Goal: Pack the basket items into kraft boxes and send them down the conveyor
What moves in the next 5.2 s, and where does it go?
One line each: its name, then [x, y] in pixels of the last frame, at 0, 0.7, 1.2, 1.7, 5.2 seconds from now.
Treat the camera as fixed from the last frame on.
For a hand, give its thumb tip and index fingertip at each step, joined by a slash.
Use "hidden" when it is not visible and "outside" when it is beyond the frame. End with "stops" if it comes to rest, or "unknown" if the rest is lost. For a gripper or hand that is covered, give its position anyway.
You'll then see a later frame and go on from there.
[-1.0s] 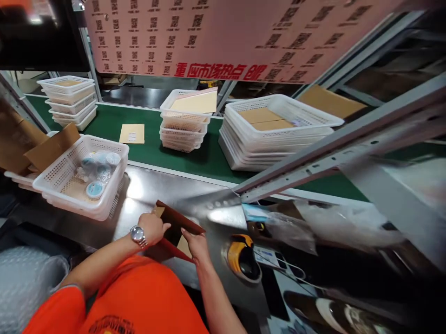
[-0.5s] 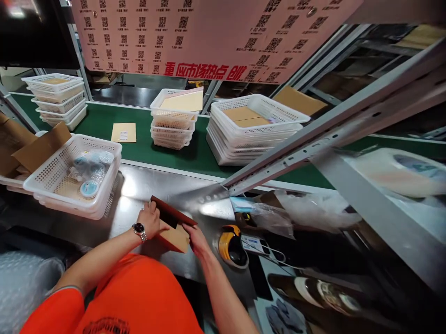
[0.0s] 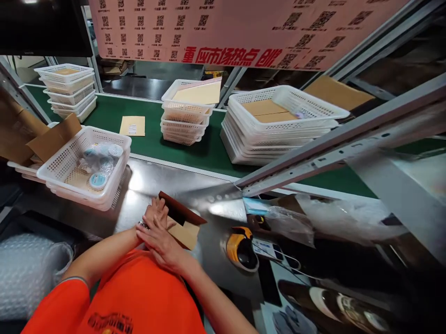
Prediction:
small kraft box: [180, 223] [175, 223] [179, 230] [178, 235] hidden
yellow tape dispenser: [241, 250] [241, 250] [242, 244] [236, 233] [212, 230]
left hand: [173, 221]/[168, 210] [169, 213]/[159, 196] [168, 214]/[165, 207] [171, 220]/[167, 214] unknown
right hand: [147, 245]/[134, 229] [168, 236]/[175, 214] [228, 237]/[250, 236] [232, 233]/[241, 222] unknown

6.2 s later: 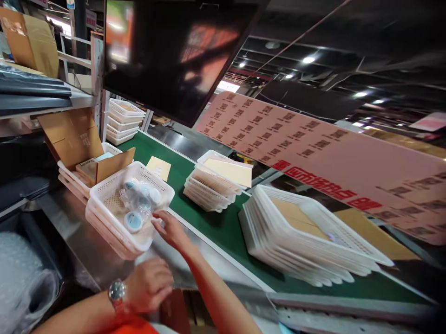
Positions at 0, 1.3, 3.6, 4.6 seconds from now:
bubble wrap pouch: [139, 196] [159, 228] [162, 288] [149, 296]
round jar with blue label: [133, 221] [130, 248] [163, 321] [156, 294]
right hand: [154, 222]/[151, 217] [176, 203]/[170, 209] outside/[166, 315] [155, 289]/[156, 283]

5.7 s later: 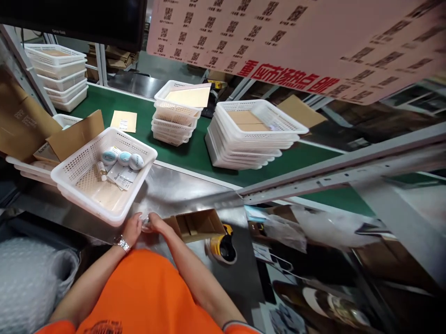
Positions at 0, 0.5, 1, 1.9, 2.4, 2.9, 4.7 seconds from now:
bubble wrap pouch: [145, 223] [147, 217] [158, 218] [152, 217] [147, 229] [147, 225] [153, 223]
pair of small blue-white tubs: [130, 161] [130, 161] [130, 161] [157, 205] [148, 226] [148, 222] hidden
left hand: [140, 220]/[144, 214] [143, 217]/[147, 213] [153, 217]/[158, 213] [146, 209]/[151, 212] [141, 219]/[146, 216] [140, 223]/[144, 217] [149, 216]/[153, 222]

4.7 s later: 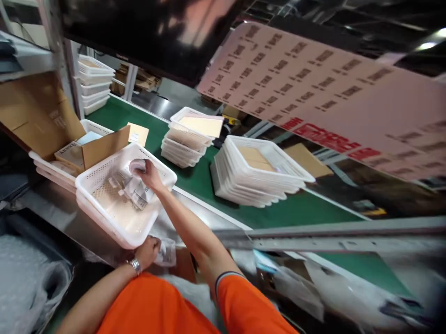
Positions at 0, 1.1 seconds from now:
left hand: [159, 243]/[162, 250] [225, 276]/[232, 267]

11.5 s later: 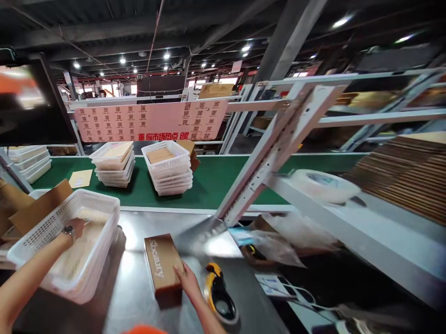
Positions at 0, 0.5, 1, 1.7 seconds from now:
white shipping label: hidden [171, 277] [167, 276] [149, 264]
left hand: [93, 220]/[84, 225] [165, 274]/[163, 268] [178, 291]/[174, 295] [160, 277]/[158, 276]

